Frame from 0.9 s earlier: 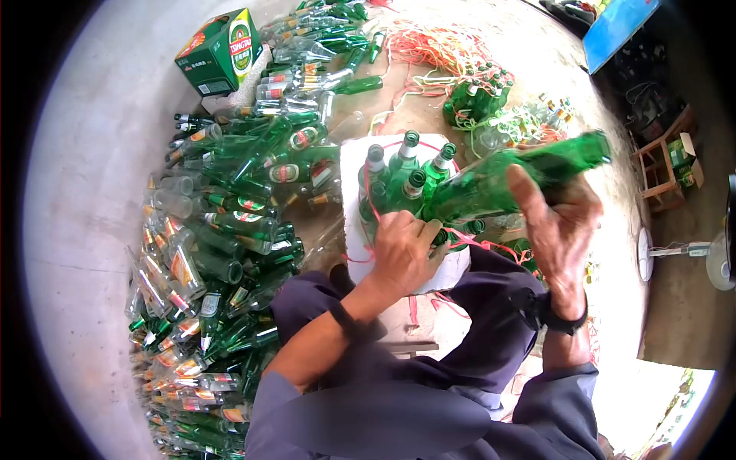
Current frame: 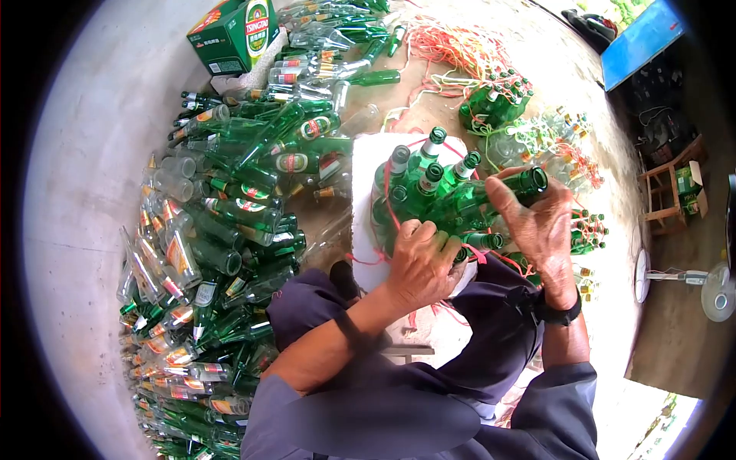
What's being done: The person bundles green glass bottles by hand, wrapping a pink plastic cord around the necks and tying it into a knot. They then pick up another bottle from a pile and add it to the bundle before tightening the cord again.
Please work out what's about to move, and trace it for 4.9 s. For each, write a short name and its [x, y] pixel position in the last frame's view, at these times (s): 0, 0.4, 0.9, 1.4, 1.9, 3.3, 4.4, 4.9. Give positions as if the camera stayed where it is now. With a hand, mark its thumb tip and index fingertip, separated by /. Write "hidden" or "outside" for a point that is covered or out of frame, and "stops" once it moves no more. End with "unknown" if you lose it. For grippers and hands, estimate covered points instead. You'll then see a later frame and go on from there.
green glass bottle: [481, 198] [477, 200] [474, 196] [460, 199] [462, 203] [450, 199] [462, 207] [462, 207]
left hand: [468, 259]/[454, 246] [465, 259]/[451, 247] [464, 258]/[451, 247] [462, 259]/[456, 247] [461, 260]/[455, 247] [459, 263]/[456, 251] [456, 259]/[450, 245] [450, 263]/[445, 254]
right hand: [488, 184]/[493, 184] [495, 178]/[505, 171] [483, 165]/[503, 161] [457, 176]/[474, 169] [461, 179]/[478, 177] [444, 186]/[458, 183] [436, 177]/[432, 152] [430, 178]/[441, 171]

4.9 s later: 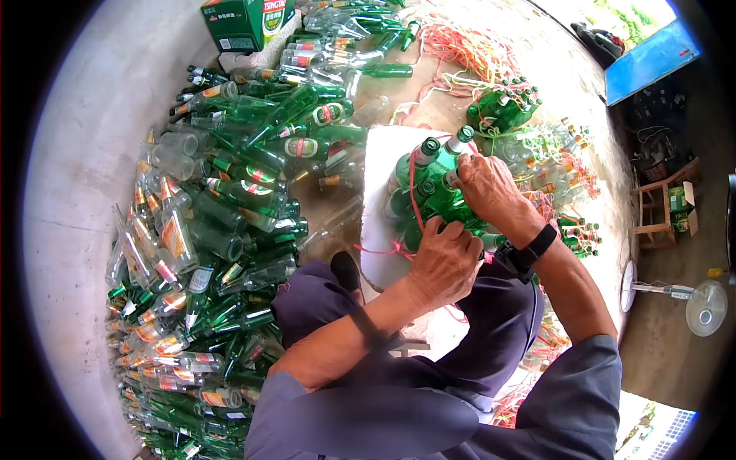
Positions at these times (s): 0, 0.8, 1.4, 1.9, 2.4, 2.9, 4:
pink plastic cord: [414, 201] [493, 255] [489, 250] [487, 272] [492, 273] [459, 285] [409, 275]
left hand: [473, 260]/[470, 250] [477, 258]/[476, 248] [476, 263]/[483, 243] [482, 267]/[485, 243] [475, 260]/[476, 231] [467, 264]/[471, 243] [400, 230]/[405, 237]
right hand: [456, 175]/[468, 169] [499, 240]/[498, 229] [493, 252]/[484, 256] [489, 279]/[482, 295] [499, 270]/[490, 291] [469, 281]/[458, 300] [432, 266]/[440, 266]

